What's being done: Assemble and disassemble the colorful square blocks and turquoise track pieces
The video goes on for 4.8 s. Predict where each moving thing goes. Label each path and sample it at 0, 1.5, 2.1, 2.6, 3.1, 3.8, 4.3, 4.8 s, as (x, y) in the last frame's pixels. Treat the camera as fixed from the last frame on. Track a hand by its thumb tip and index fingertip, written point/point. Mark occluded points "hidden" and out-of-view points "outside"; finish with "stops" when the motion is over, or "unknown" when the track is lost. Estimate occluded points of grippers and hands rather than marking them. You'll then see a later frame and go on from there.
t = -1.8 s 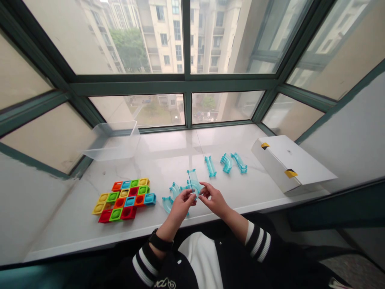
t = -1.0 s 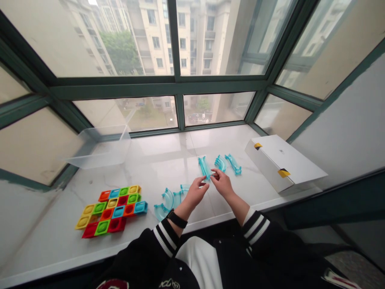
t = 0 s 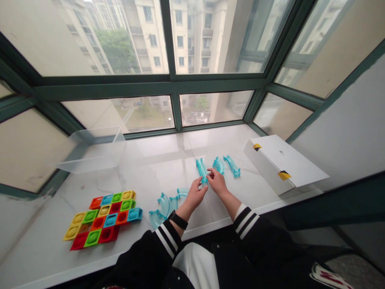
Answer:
curved turquoise track piece: (164, 203) (164, 203) (164, 203) (164, 203) (164, 203) (166, 204) (169, 203) (173, 201)
curved turquoise track piece: (155, 219) (155, 219) (155, 219) (155, 219) (155, 219) (153, 217) (156, 214) (160, 212)
left hand: (207, 187)/(203, 177) (203, 186)/(197, 176) (145, 221)/(146, 213) (173, 229)/(174, 213) (173, 228)/(175, 213) (172, 225)/(175, 217) (175, 223)/(177, 213) (179, 222)/(181, 214)
right hand: (207, 176)/(206, 171) (209, 180)/(209, 173) (205, 202)/(201, 197) (195, 206)/(190, 199) (196, 207)/(193, 205) (197, 206)/(195, 206) stops

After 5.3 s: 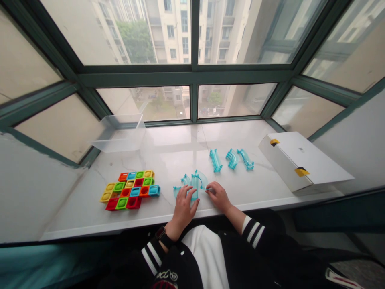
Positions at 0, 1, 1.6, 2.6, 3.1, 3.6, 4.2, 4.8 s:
curved turquoise track piece: (202, 178) (226, 163) (237, 152) (234, 153) (234, 153) stops
left hand: (196, 199)/(197, 190) (226, 187)/(224, 170) (224, 205)/(226, 190) (219, 211)/(224, 191) (219, 211)/(224, 191) (218, 211)/(224, 191) (186, 182)/(188, 175) (186, 204)/(180, 192)
right hand: (207, 190)/(206, 190) (230, 176)/(229, 175) (239, 161)/(238, 160) (236, 162)/(236, 162) (237, 163)/(235, 161) (237, 164)/(235, 161) (225, 187)/(222, 185) (190, 200)/(188, 193)

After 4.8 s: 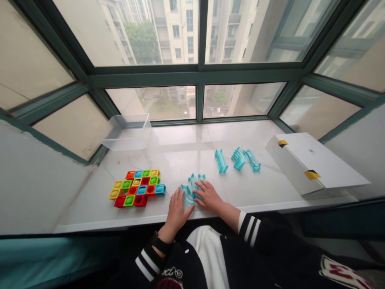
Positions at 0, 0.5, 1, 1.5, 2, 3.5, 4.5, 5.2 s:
straight turquoise track piece: (202, 185) (205, 185) (206, 188) (207, 187) (209, 184) (220, 158) stops
curved turquoise track piece: (186, 196) (187, 188) (188, 185) (186, 185) (192, 183) stops
left hand: (191, 204)/(185, 191) (187, 199)/(186, 189) (198, 201)/(199, 192) (195, 199)/(197, 191) stops
right hand: (195, 200)/(193, 192) (202, 201)/(198, 196) (208, 200)/(207, 189) (210, 200)/(207, 194) (219, 194)/(215, 195) (227, 165)/(224, 164) (226, 166)/(223, 165) (207, 197)/(201, 191)

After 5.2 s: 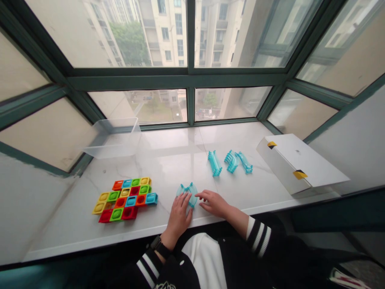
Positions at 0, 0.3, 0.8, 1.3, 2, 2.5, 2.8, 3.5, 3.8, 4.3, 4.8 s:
curved turquoise track piece: (194, 193) (196, 193) (203, 193) (212, 182) (244, 157) (235, 154) (233, 156) stops
right hand: (202, 203)/(195, 197) (198, 208)/(197, 202) (211, 206)/(206, 201) (219, 194)/(216, 193) (244, 168)/(243, 168) (237, 162)/(237, 163) (236, 163)/(236, 164) (236, 163)/(235, 164) (236, 164)/(235, 163) (236, 165)/(234, 163) (239, 170)/(238, 163)

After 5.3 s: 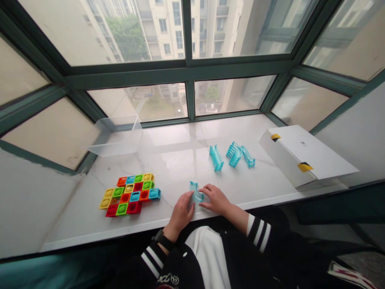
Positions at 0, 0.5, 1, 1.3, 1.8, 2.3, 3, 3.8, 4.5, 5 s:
curved turquoise track piece: (196, 193) (198, 193) (197, 191) (193, 191) (211, 178) (246, 148) (236, 148) stops
right hand: (201, 203)/(199, 192) (210, 195)/(204, 190) (202, 202)/(198, 193) (201, 203)/(197, 199) (220, 191)/(216, 190) (248, 160)/(246, 160) (240, 155)/(239, 155) (240, 156)/(238, 156) (240, 158)/(239, 152) (236, 180)/(235, 181)

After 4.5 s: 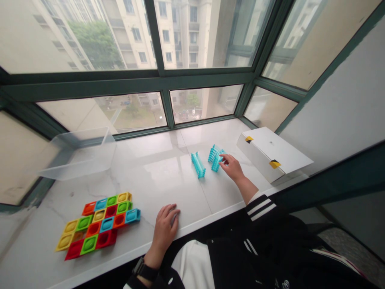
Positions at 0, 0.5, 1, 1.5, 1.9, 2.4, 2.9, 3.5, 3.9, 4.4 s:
cluster of colorful square blocks: (98, 225) (98, 225) (98, 225) (105, 222) (105, 221) (120, 217) (159, 209) (170, 208) stops
left hand: (176, 216)/(180, 211) (176, 216)/(180, 211) (167, 216)/(172, 209) (99, 221)/(92, 215) (98, 219)/(91, 210) (116, 215)/(108, 209) (155, 210)/(148, 200) (179, 208)/(176, 194) (181, 209)/(180, 194) (181, 208)/(182, 198)
right hand: (221, 163)/(219, 157) (220, 185)/(219, 186) (218, 189)/(217, 190) (218, 189)/(217, 190) (218, 189)/(217, 190) (218, 189)/(217, 189) (218, 189)/(217, 190) (212, 194)/(210, 192) (194, 208)/(190, 198) (196, 208)/(192, 198)

